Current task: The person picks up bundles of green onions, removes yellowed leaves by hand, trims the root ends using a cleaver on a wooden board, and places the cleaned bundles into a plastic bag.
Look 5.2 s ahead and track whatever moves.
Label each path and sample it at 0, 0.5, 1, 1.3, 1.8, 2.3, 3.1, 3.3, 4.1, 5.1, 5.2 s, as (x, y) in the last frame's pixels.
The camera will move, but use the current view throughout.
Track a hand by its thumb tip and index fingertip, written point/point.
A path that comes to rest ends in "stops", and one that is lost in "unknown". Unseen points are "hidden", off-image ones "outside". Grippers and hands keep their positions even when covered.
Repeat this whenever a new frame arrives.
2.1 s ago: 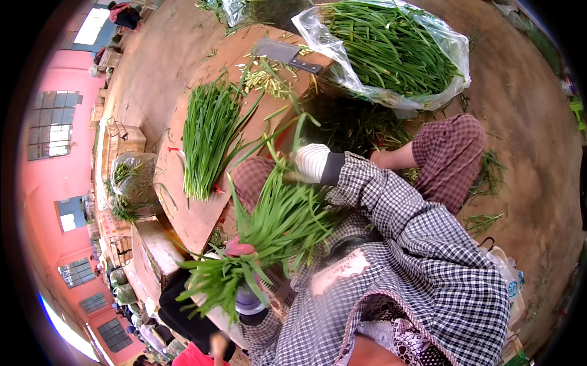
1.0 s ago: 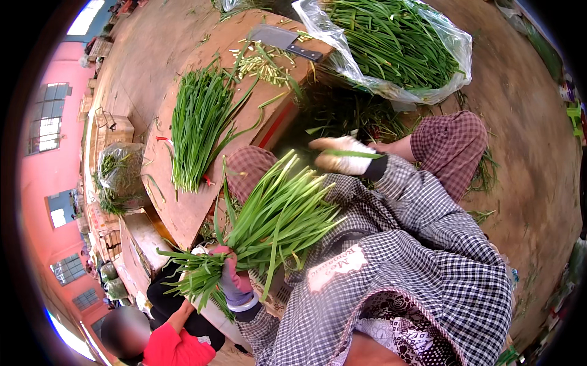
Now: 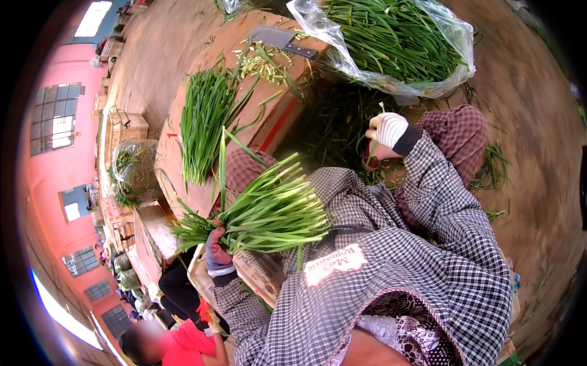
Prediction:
bunch of green onions: (261, 220) (266, 221) (270, 221) (267, 220) (263, 219) (268, 219) (251, 211) (252, 205) (257, 187) (263, 189) (264, 187)
left hand: (219, 229)/(222, 221) (224, 229)/(223, 219) (231, 229)/(231, 219) (232, 228)/(232, 218) (229, 226)/(230, 212) (230, 224)/(235, 205) (201, 219)/(207, 209) (197, 212)/(205, 205) (224, 215)/(227, 202) (229, 212)/(234, 201) (229, 213)/(234, 201)
right hand: (367, 133)/(371, 129) (306, 131)/(307, 124) (267, 129)/(250, 115) (241, 138)/(234, 138) (237, 134)/(237, 133) (248, 96)/(259, 82) (285, 162)/(278, 143) (301, 174)/(291, 155) (289, 168)/(289, 152) (317, 137)/(323, 133) (330, 131)/(336, 128)

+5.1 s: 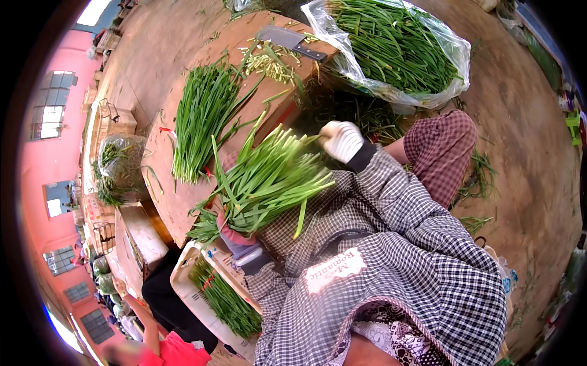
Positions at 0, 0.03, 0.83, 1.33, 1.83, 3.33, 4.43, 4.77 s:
bunch of green onions: (260, 189) (260, 188) (253, 187) (252, 187) (252, 188) (232, 195) stops
left hand: (222, 212)/(229, 200) (222, 212)/(228, 201) (219, 215)/(223, 200) (220, 215)/(222, 201) (217, 217)/(222, 203) (216, 226)/(217, 214) (225, 225)/(224, 215) (231, 221)/(225, 214)
right hand: (318, 139)/(324, 136) (332, 133)/(337, 131) (303, 157)/(304, 153) (321, 152)/(323, 148) (316, 154)/(314, 138) (315, 174)/(314, 154) (318, 132)/(319, 135) (300, 169)/(305, 162)

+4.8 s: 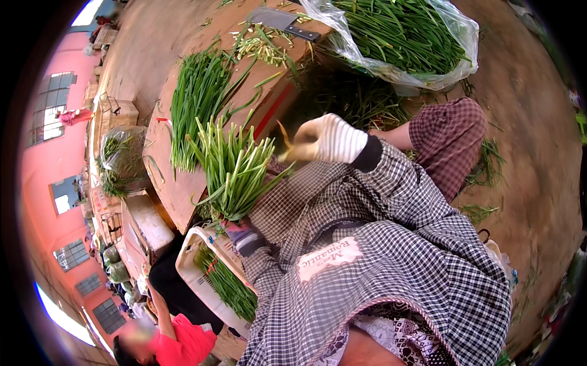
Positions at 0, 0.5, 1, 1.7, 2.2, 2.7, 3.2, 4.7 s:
bunch of green onions: (233, 179) (234, 179) (236, 180) (240, 182) (245, 179) (247, 179) (248, 177) (254, 203)
left hand: (230, 208)/(224, 200) (219, 211)/(220, 199) (217, 211)/(218, 200) (237, 207)/(226, 200) (224, 211)/(222, 202) (223, 210)/(219, 202) (217, 212)/(221, 200) (205, 221)/(207, 212)
right hand: (291, 157)/(297, 149) (336, 115)/(346, 113) (297, 139)/(297, 133) (278, 132)/(276, 132) (282, 147)/(275, 140) (297, 171)/(284, 159) (298, 151)/(291, 151) (342, 137)/(348, 136)

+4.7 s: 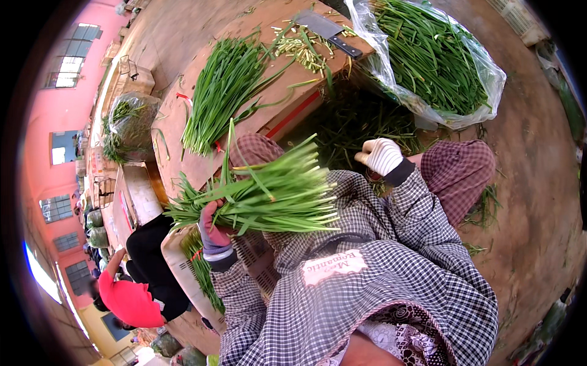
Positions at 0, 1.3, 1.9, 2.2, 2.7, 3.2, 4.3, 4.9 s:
bunch of green onions: (261, 199) (266, 205) (259, 211) (257, 206) (254, 207) (255, 206) (262, 202) (270, 197)
left hand: (208, 206)/(212, 198) (217, 218)/(223, 211) (217, 218)/(222, 210) (219, 218)/(222, 209) (220, 218)/(222, 209) (205, 214)/(211, 210) (216, 211)/(220, 209) (222, 215)/(223, 211)
right hand: (361, 155)/(366, 155) (389, 143)/(386, 134) (330, 176)/(325, 173) (392, 148)/(394, 137) (326, 154)/(325, 154) (310, 123)/(313, 105) (303, 164)/(299, 157) (321, 141)/(320, 137)

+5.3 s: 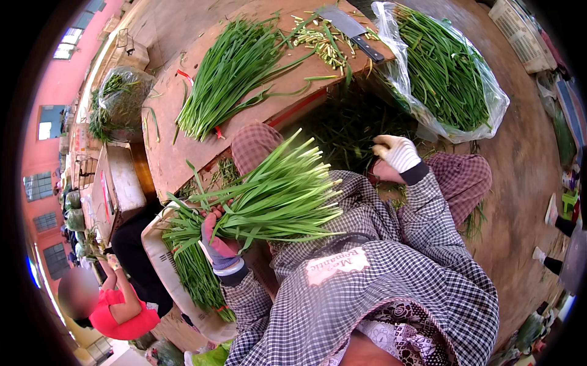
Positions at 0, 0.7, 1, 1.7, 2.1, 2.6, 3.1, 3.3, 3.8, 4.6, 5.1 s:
bunch of green onions: (264, 201) (261, 202) (259, 198) (221, 190) (296, 99) (331, 87) (285, 99) (283, 99) (300, 95) (293, 74) (293, 94)
left hand: (212, 217)/(215, 211) (208, 209)/(213, 205) (208, 206)/(212, 203) (181, 182)/(193, 162) (263, 80)/(253, 46) (286, 125)/(319, 116) (275, 134)/(307, 118) (276, 135)/(307, 119) (299, 139)/(313, 127) (303, 135)/(313, 124) (287, 136)/(316, 122)
right hand: (375, 146)/(377, 140) (308, 149)/(305, 147) (373, 135)/(374, 129) (245, 221)/(232, 164) (287, 118)/(292, 96) (325, 68)/(323, 61) (336, 107)/(331, 103) (336, 114)/(332, 103) (330, 117)/(328, 102) (316, 113)/(316, 98) (326, 115)/(337, 121)

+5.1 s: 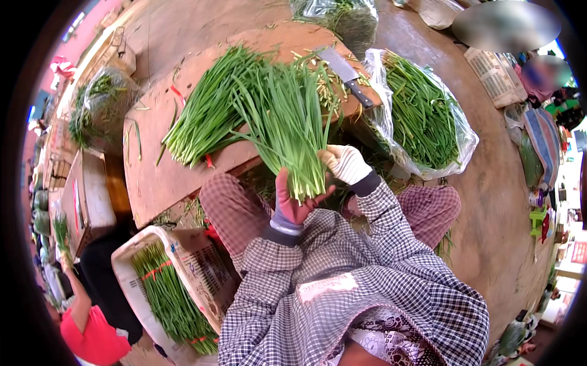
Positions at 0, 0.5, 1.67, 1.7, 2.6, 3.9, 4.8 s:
left hand: (280, 171)/(309, 160) (299, 174)/(314, 166) (303, 173)/(317, 167) (303, 173)/(318, 166) (300, 171)/(319, 163) (297, 173)/(314, 167) (304, 169)/(323, 161)
right hand: (318, 154)/(325, 159) (316, 170)/(323, 154) (326, 170)/(332, 167) (326, 171)/(331, 167) (354, 188)/(357, 186) (330, 182)/(334, 182) (331, 174)/(330, 181)

